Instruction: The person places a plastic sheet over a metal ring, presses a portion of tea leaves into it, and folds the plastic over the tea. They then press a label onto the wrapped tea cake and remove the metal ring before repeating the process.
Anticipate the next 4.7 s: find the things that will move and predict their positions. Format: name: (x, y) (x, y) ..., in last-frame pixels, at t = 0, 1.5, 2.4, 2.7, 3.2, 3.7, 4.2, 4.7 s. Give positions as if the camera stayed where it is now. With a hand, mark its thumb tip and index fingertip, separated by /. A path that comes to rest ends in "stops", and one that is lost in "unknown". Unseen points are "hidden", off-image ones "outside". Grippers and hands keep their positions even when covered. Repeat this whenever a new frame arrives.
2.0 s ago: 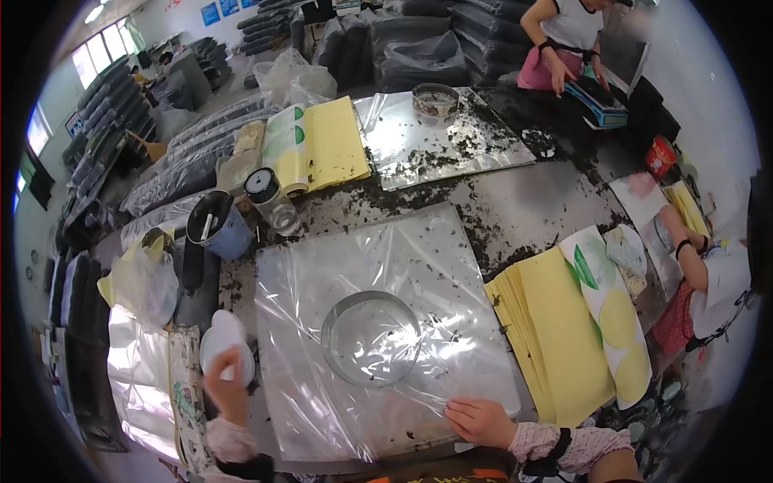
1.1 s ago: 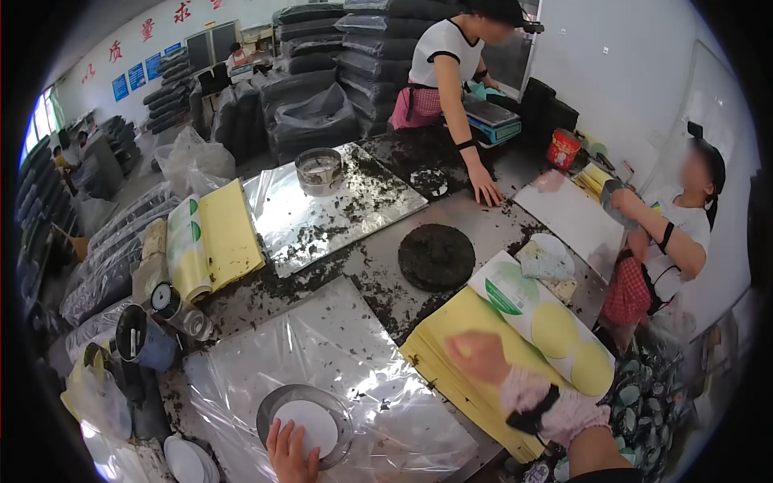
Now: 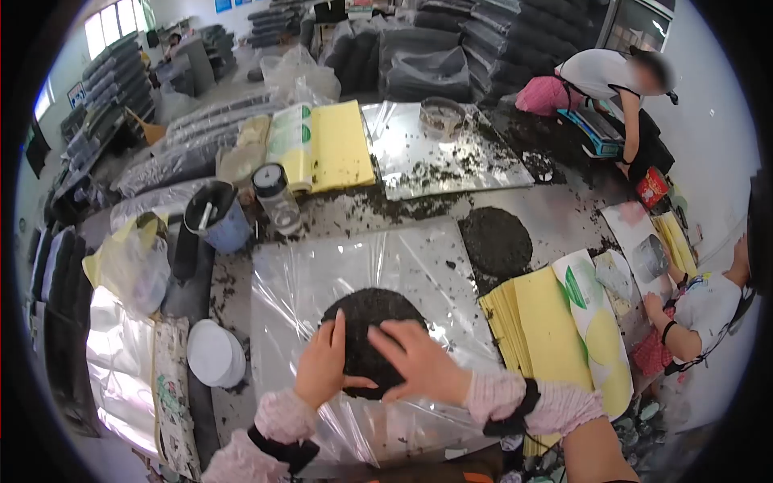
dark tea leaf disc: (496, 240) (495, 233) (368, 339) (363, 337) (365, 341) (366, 344) stops
left hand: (372, 384)/(342, 315) (383, 360)/(387, 327) (349, 332)/(350, 306) (373, 341)/(386, 317) (315, 332)/(306, 320) outside (372, 381)/(356, 355) (382, 358)/(366, 325)
right hand: (389, 388)/(375, 324) (490, 255)/(487, 233) (354, 376)/(345, 329) (357, 378)/(351, 343) unknown

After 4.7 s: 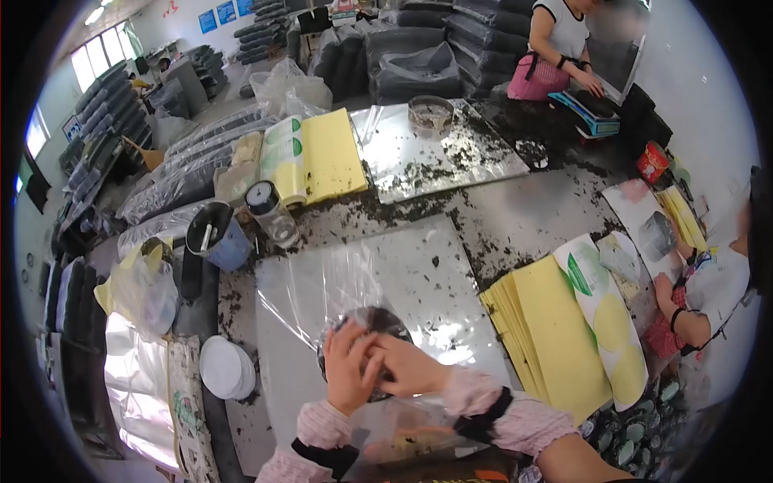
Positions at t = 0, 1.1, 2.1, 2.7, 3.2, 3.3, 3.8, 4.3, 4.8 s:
metal ring mold: (366, 353) (366, 353) (366, 353) (366, 353) (366, 353) (366, 353) (359, 381) (407, 363) (412, 313)
clear plastic sheet: (366, 338) (370, 355) (364, 353) (369, 355) (371, 353) (372, 354) (366, 357) (282, 378) hidden
dark tea leaf disc: (366, 351) (367, 354) (369, 355) (368, 356) (364, 352) (365, 353) (362, 361) (281, 381) hidden
round green label: (587, 268) (587, 268) (586, 264) (371, 359) (360, 349) (362, 351) (360, 360) (279, 383) hidden
left hand: (380, 361)/(361, 331) (396, 372)/(375, 332) (399, 374)/(377, 334) (395, 382)/(391, 352) (354, 367)/(350, 339) (356, 352)/(357, 331) (396, 384)/(390, 354) (251, 398)/(240, 376) (331, 449)/(328, 429)
right hand: (382, 364)/(368, 351) (386, 343)/(389, 341) (592, 271)/(591, 269) (383, 401)/(387, 351) (352, 384)/(345, 343) (352, 382)/(345, 346) (365, 361)/(345, 350) (445, 331)/(437, 317) (432, 357)/(441, 339)

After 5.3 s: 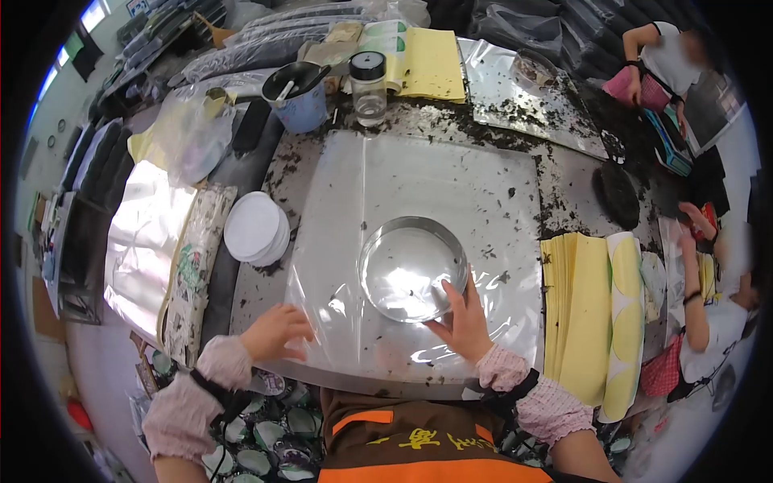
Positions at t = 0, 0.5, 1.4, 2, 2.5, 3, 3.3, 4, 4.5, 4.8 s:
metal ring mold: (413, 269) (385, 296) (415, 279) (439, 243) stops
clear plastic sheet: (413, 256) (404, 256) (411, 258) (420, 252) (421, 252) (421, 252) (421, 252) (421, 252) (421, 252) (430, 246)
white paper disc: hidden hidden hidden hidden (254, 218) (254, 215) (443, 235) hidden hidden hidden
dark tea leaf disc: hidden hidden hidden (638, 182) (627, 185) (585, 171) (555, 167) (453, 225) (459, 231) (471, 225)
left hand: (304, 352)/(307, 342) (304, 352)/(305, 340) (307, 351)/(310, 348) (326, 332)/(323, 325) (255, 243)/(254, 233) (246, 234)/(243, 242) (428, 271)/(436, 260) (416, 277)/(426, 200) (427, 274)/(434, 216) (451, 272)/(456, 228)
right hand: (427, 322)/(443, 296) (403, 346)/(416, 328) (445, 303)/(457, 277) (483, 375)/(486, 348) (602, 202)/(620, 188) (568, 204)/(576, 179) (542, 231)/(541, 198) (450, 248)/(459, 206) (459, 233)/(477, 200) (529, 202)/(535, 196)

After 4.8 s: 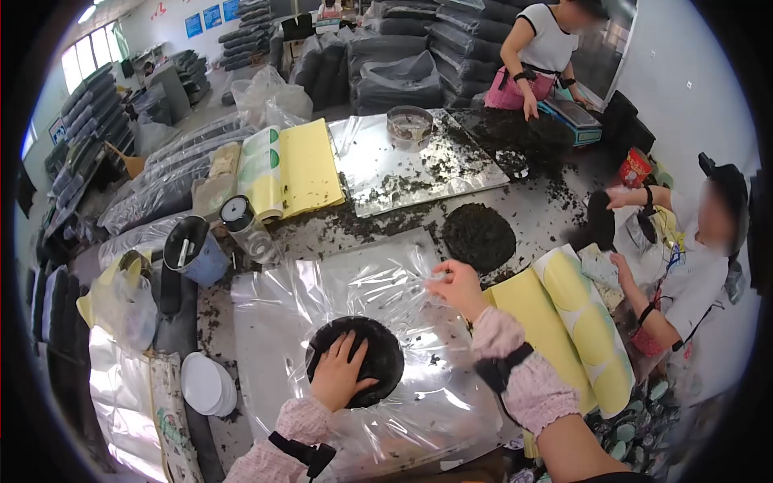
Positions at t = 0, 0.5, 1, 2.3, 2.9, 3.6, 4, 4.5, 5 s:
clear plastic sheet: (359, 353) (353, 356) (353, 356) (353, 356) (353, 356) (350, 344) (337, 347) (352, 364) (354, 364)
dark tea leaf disc: (478, 238) (468, 211) (348, 354) (351, 357) (352, 356) (349, 356) (349, 355) (351, 365) (355, 364)
left hand: (376, 379)/(365, 341) (333, 353)/(306, 326) (317, 356)/(305, 331) (314, 334)/(306, 319) (311, 402)/(294, 378) (374, 365)/(360, 334) (349, 354)/(307, 327) (349, 374)/(332, 348) (377, 385)/(353, 347)
right hand: (428, 285)/(434, 275) (476, 246)/(475, 218) (344, 392)/(331, 339) (363, 327)/(364, 287) (451, 368)/(452, 341) (375, 345)/(368, 332) (354, 341)/(344, 334) (360, 372)/(353, 359) (574, 299)/(585, 298)

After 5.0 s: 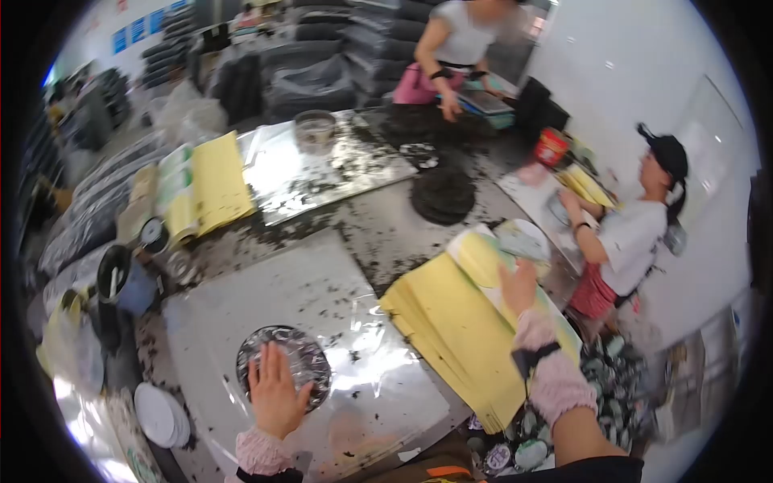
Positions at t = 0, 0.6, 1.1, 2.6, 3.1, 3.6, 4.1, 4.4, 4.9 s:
metal ring mold: (284, 369) (284, 369) (284, 369) (278, 390) (309, 410) (294, 401) (285, 409) (277, 415) outside
clear plastic sheet: (284, 368) (294, 369) (291, 368) (279, 382) (256, 392) hidden hidden hidden hidden
clear plastic sheet: hidden hidden hidden hidden hidden (272, 384) (266, 386) (280, 376) (286, 372)
dark tea leaf disc: (284, 368) (295, 369) (292, 368) (279, 382) (255, 392) hidden hidden hidden hidden
round green label: hidden (562, 340) (613, 351) (278, 381) (255, 393) hidden hidden hidden hidden
left hand: (311, 386)/(279, 352) (302, 382)/(282, 352) (318, 393)/(280, 353) (320, 389)/(295, 355) (215, 406)/(211, 397) outside/(260, 469) (227, 480)/(216, 470) outside/(252, 482) (253, 479)/(245, 471)
right hand: (494, 274)/(506, 272) (544, 363)/(548, 350) (610, 357)/(610, 353) (273, 356)/(258, 346) (333, 374)/(321, 360) (332, 421)/(320, 390) (325, 440)/(330, 423) (320, 447)/(326, 429) outside/(335, 481)

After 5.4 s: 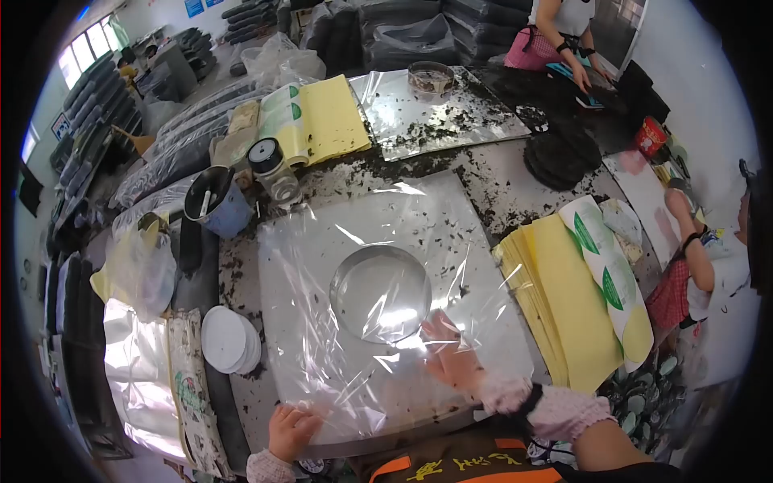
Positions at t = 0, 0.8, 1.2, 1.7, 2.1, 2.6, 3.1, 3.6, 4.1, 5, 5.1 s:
white paper disc: hidden (224, 330) (219, 329) (443, 292) (383, 284) hidden hidden hidden hidden hidden hidden
dark tea leaf disc: (558, 158) (557, 154) (513, 174) (509, 183) (490, 201) (377, 286) (376, 287) (389, 292) (383, 282) hidden hidden
dark tea leaf disc: hidden hidden hidden hidden hidden (500, 189) (500, 189) (500, 189) (499, 182) (388, 296) (388, 297)
left hand: (314, 427)/(317, 424) (235, 354)/(232, 344) (225, 352)/(221, 358) (424, 314)/(424, 312) (387, 319)/(387, 303) (379, 330)/(340, 263) (376, 322)/(369, 263) (404, 325)/(397, 279) (405, 324)/(398, 276) (349, 293)/(352, 271) (363, 297)/(364, 272)
right hand: (426, 365)/(425, 346) (550, 176)/(562, 161) (541, 176)/(549, 168) (546, 186)/(549, 186) (527, 207)/(525, 198) (413, 303)/(414, 231) (396, 298)/(380, 260) (430, 207)/(448, 211) (497, 210)/(494, 185) (368, 334)/(361, 280) (370, 333)/(362, 282)

